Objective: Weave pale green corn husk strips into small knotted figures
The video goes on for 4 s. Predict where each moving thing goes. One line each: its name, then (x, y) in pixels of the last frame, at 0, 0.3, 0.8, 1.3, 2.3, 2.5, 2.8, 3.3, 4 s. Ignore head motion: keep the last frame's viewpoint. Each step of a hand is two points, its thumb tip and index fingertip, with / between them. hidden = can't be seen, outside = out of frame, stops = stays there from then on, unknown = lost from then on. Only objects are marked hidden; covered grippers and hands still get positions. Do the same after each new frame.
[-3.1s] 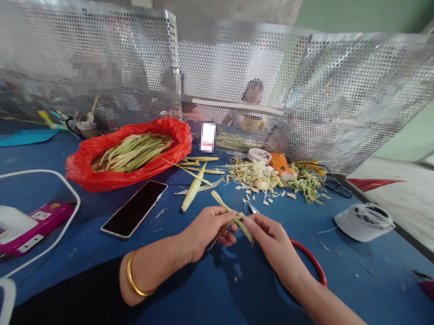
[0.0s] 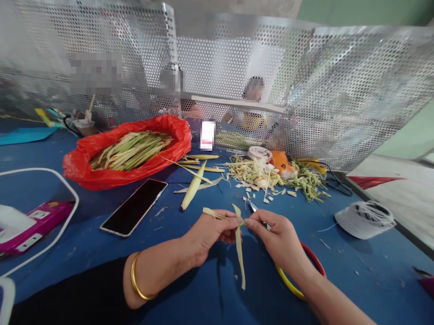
knotted pale green corn husk strips: (240, 223) (239, 216) (241, 218) (240, 222) (236, 213) (234, 208) (248, 213) (244, 222) (236, 228)
left hand: (247, 219)/(241, 224) (244, 218)/(238, 214) (248, 222)/(245, 214) (240, 210)/(242, 220) (239, 216)/(239, 215) (239, 210)/(239, 207) (250, 219)/(252, 208) (249, 223)/(246, 222) (242, 223)/(240, 230)
right hand: (246, 218)/(250, 232) (243, 223)/(245, 230) (246, 214)/(245, 223) (245, 220)/(250, 236) (244, 218)/(242, 227) (252, 207)/(242, 210) (249, 213)/(243, 210) (244, 223)/(247, 224) (250, 225)/(243, 226)

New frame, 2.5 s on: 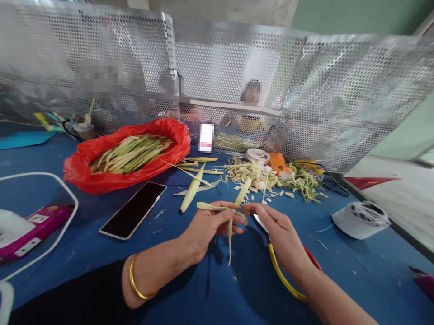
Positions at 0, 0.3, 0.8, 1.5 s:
knotted pale green corn husk strips: (233, 209) (247, 215) (243, 224) (235, 229)
left hand: (238, 211)/(238, 209) (248, 220)/(251, 209) (248, 225)/(245, 223) (241, 225)/(239, 232)
right hand: (250, 209)/(241, 212) (247, 214)/(242, 211) (243, 225)/(246, 226) (248, 226)/(241, 227)

